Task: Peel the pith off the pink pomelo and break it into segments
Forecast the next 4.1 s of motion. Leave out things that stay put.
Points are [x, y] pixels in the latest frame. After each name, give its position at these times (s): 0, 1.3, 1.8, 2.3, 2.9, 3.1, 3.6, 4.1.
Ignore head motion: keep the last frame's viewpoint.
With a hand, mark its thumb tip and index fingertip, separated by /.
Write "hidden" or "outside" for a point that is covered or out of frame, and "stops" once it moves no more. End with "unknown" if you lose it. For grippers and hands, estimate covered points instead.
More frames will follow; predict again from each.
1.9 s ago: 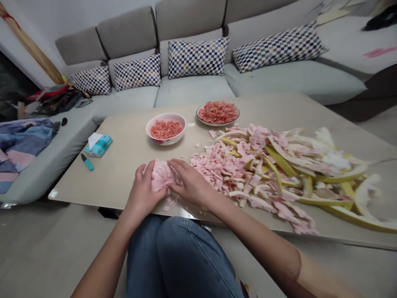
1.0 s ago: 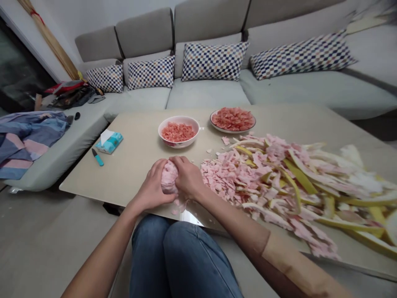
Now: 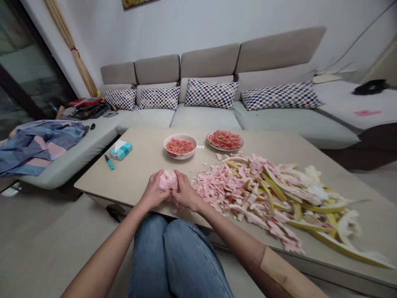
peeled pink pomelo: [168, 181] [171, 177] [172, 178] [169, 176] [175, 175] [176, 178] [176, 180] [193, 183]
left hand: [167, 191]/[163, 171] [169, 186]/[168, 169] [169, 185]/[169, 168] [165, 183]/[167, 165] [171, 181]/[172, 171] [171, 186]/[171, 170] [174, 186]/[171, 170] [151, 177]/[147, 171]
right hand: [173, 191]/[173, 170] [175, 185]/[175, 168] [177, 184]/[176, 168] [172, 183]/[174, 167] [176, 182]/[176, 168] [179, 186]/[179, 169] [180, 188]/[179, 169] [196, 178]/[196, 175]

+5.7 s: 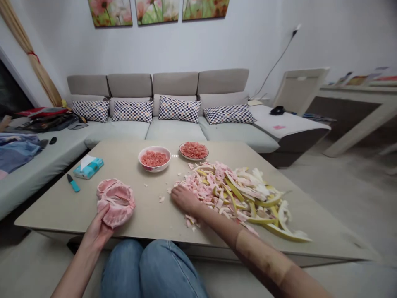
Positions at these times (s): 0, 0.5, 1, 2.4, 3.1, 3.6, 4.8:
peeled pink pomelo: [117, 205] [129, 202] [142, 203] [156, 207] [160, 207] [159, 208] [160, 211]
left hand: [113, 206]/[114, 198] [126, 201]/[127, 195] [137, 197]/[132, 191] [157, 206]/[151, 191] [161, 206]/[153, 192] [155, 202]/[147, 193] [157, 202]/[153, 194]
right hand: [173, 199]/[171, 201] [163, 195]/[159, 195] [194, 185]/[190, 185] [164, 199]/[160, 188] [166, 198]/[169, 209] [184, 188]/[187, 200] [166, 200]/[164, 191]

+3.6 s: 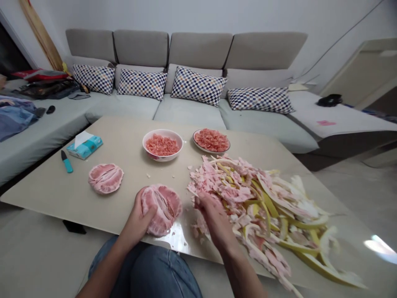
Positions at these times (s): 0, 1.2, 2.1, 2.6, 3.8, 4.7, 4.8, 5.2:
peeled pink pomelo: [161, 209] [162, 214] [166, 215] [165, 214] [159, 203] [162, 206] stops
left hand: [156, 203]/[148, 188] [158, 203]/[155, 190] [163, 206]/[162, 189] [164, 202]/[161, 189] [155, 194]/[158, 181] [160, 210]/[163, 195] stops
right hand: [198, 194]/[200, 208] [170, 200]/[169, 189] [174, 203]/[173, 201] [169, 195]/[171, 200] [164, 187]/[161, 186] [175, 196]/[168, 192] [173, 194]/[167, 190] [171, 199]/[168, 194]

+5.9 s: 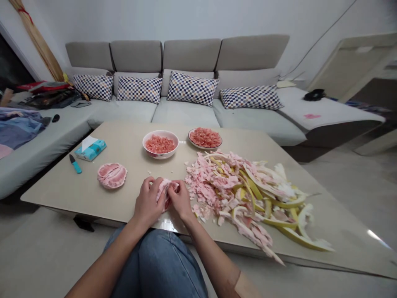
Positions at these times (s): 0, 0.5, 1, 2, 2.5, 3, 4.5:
peeled pink pomelo: [164, 193] [163, 193] [162, 189] [160, 194] [160, 195] [159, 193] [133, 188]
left hand: [161, 191]/[162, 180] [160, 193]/[162, 181] [159, 189]/[158, 176] [155, 192]/[150, 181] [154, 189]/[152, 179] [151, 185]/[149, 177] [144, 192]/[141, 183]
right hand: [171, 187]/[171, 184] [167, 189]/[170, 185] [168, 191]/[168, 189] [167, 190]/[167, 186] [169, 192]/[166, 186] [169, 187]/[171, 188] [180, 182]/[173, 180]

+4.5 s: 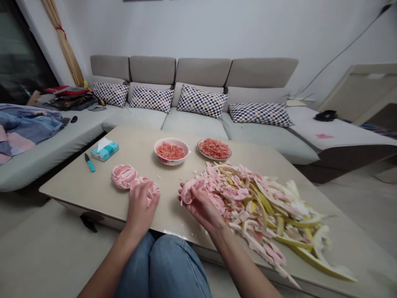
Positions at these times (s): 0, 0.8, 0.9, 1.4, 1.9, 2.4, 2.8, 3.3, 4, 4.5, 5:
pink pomelo segment: [189, 191] [221, 224] [224, 225] [237, 223] [222, 223] [218, 218] [218, 221] [226, 217] [248, 219] [235, 221] [252, 220]
left hand: [157, 194]/[154, 185] [197, 189]/[201, 190] [206, 186]/[215, 186] [230, 221]/[231, 217] [208, 215]/[213, 218] [217, 208]/[222, 208] [209, 215]/[211, 219] [204, 203]/[208, 204] [236, 210]/[239, 205] [221, 210]/[225, 213] [212, 200]/[218, 198]
right hand: [193, 187]/[185, 185] [219, 224]/[209, 216] [222, 229]/[210, 219] [222, 228]/[216, 218] [211, 231]/[207, 222] [218, 230]/[210, 217] [230, 235]/[214, 221] [230, 226]/[221, 214] [242, 226]/[235, 220] [232, 228]/[223, 216] [248, 224]/[241, 228]

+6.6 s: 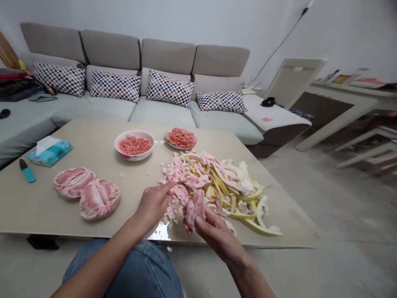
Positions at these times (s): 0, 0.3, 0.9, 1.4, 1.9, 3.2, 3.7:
peeled pink pomelo: [99, 199] [99, 199] [99, 199] [99, 199] [105, 207] [113, 209] [118, 219]
pink pomelo segment: [195, 210] [169, 195] [117, 176] [113, 174] [115, 180] stops
left hand: [168, 195]/[177, 190] [137, 210]/[147, 208] [78, 212]/[77, 207] [97, 197]/[93, 193] [103, 208]/[96, 193] [119, 205]/[113, 191] [123, 220]/[121, 201]
right hand: [197, 217]/[190, 219] [165, 202]/[166, 201] [120, 176]/[122, 178] [118, 172]/[121, 171] [115, 201]/[116, 191] [121, 219]/[120, 201] [126, 230]/[122, 216]

